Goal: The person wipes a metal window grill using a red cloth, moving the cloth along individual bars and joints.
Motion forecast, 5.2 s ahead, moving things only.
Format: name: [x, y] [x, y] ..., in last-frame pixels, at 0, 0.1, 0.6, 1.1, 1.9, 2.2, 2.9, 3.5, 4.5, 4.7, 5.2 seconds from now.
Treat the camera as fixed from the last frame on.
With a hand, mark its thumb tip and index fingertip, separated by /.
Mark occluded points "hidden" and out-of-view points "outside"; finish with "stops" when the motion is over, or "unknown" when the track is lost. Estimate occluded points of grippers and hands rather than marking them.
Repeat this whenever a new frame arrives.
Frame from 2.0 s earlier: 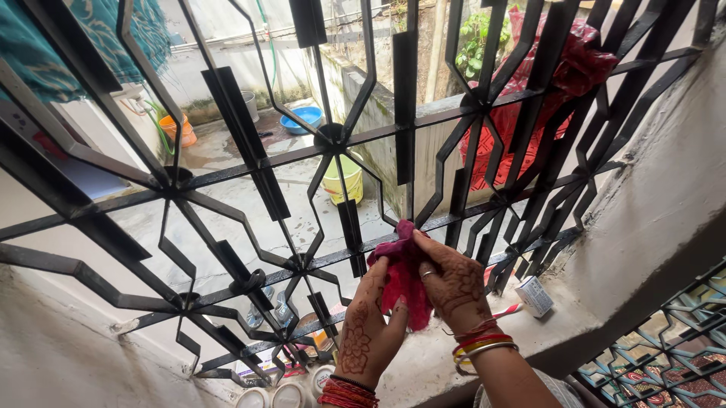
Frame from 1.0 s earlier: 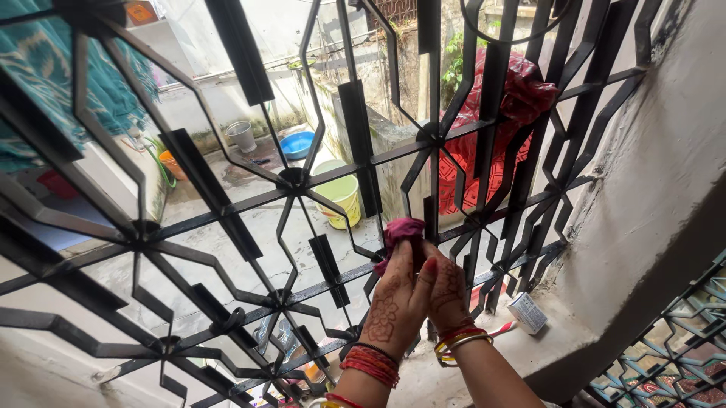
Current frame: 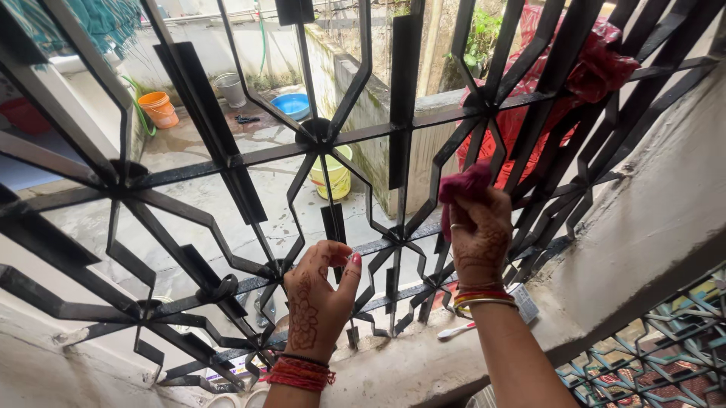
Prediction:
dark red cloth: [463, 187] [457, 210] [440, 255] [414, 273] [415, 306] [409, 302] [381, 261] [383, 259] [377, 268] [380, 273] [419, 289]
left hand: [359, 259]/[349, 254] [359, 260]/[348, 255] [342, 269]/[334, 247] [347, 257]/[333, 246] [349, 261]/[332, 244] [353, 260]/[334, 243] [347, 265]/[327, 244] [355, 261]/[332, 239] stops
right hand: [449, 203]/[453, 190] [446, 220]/[447, 207] [447, 256]/[458, 220] [416, 267]/[425, 230] [410, 267]/[415, 262] [409, 264]/[407, 246] [386, 267]/[392, 234] [380, 265]/[394, 214] [366, 282]/[383, 251] [358, 290]/[373, 250] [429, 270]/[437, 243]

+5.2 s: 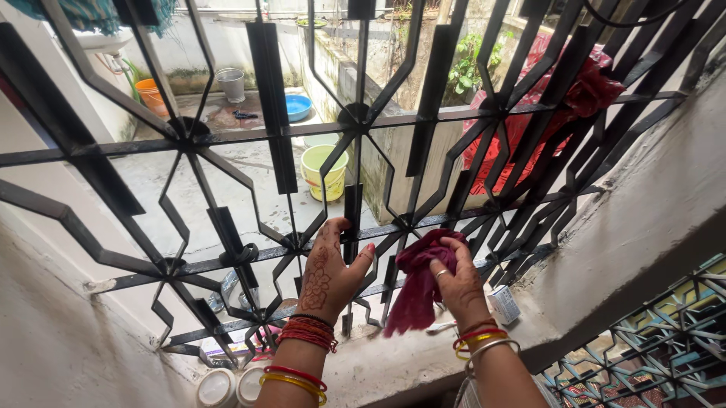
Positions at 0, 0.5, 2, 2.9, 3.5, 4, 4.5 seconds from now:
dark red cloth: [420, 275] [404, 280] [385, 286] [396, 287] [396, 287] [404, 276] [406, 259]
left hand: [370, 245]/[347, 223] [374, 244]/[351, 222] [375, 250]/[350, 224] [375, 244]/[348, 225] [379, 250]/[353, 225] [388, 262]/[377, 240] [407, 273]/[397, 251]
right hand: [431, 258]/[439, 234] [425, 238]/[419, 231] [413, 250]/[408, 237] [408, 248]/[401, 241] [412, 250]/[412, 244] [398, 270]/[406, 264] [412, 275]/[415, 251]

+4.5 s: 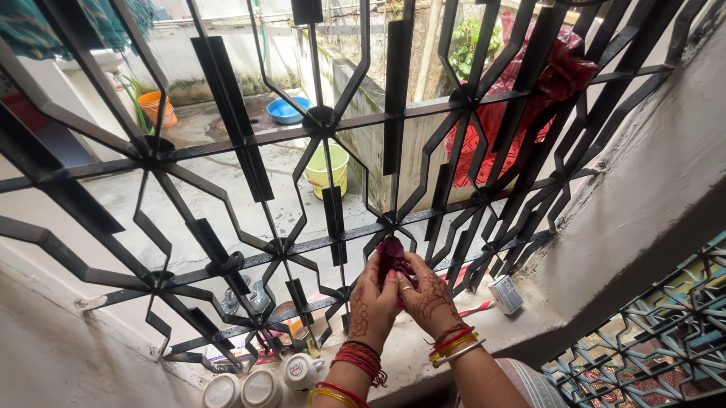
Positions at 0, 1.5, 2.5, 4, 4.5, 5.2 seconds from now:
dark red cloth: [391, 258] [371, 265] [383, 261] [362, 262] [359, 294] [359, 271]
left hand: [392, 273]/[382, 251] [393, 258]/[385, 236] [392, 274]/[380, 259] [363, 283]/[360, 272] [364, 306]/[342, 285] [362, 303]/[349, 270]
right hand: [397, 274]/[400, 250] [396, 273]/[392, 245] [400, 290]/[393, 262] [360, 280]/[359, 261] [364, 311]/[364, 288] [361, 305]/[350, 268]

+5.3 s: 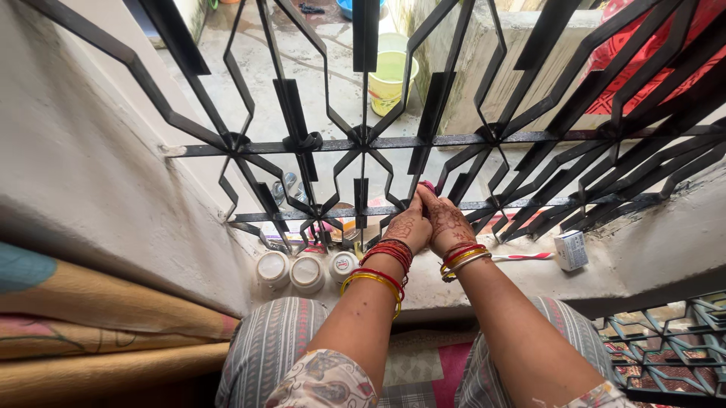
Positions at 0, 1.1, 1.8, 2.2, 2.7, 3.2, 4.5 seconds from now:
dark red cloth: [427, 188] [381, 207] [396, 167] [392, 170] [395, 184] [372, 185] hidden
left hand: [424, 222]/[414, 187] [404, 235]/[391, 190] [380, 184]/[376, 171] [387, 189]/[377, 175] [382, 197]/[379, 187] [360, 185]/[363, 185] [417, 191]/[423, 189]
right hand: [420, 227]/[415, 186] [392, 236]/[403, 180] [394, 204]/[408, 159] [401, 189]/[403, 171] [399, 209]/[406, 192] [379, 194]/[373, 175] [421, 201]/[416, 187]

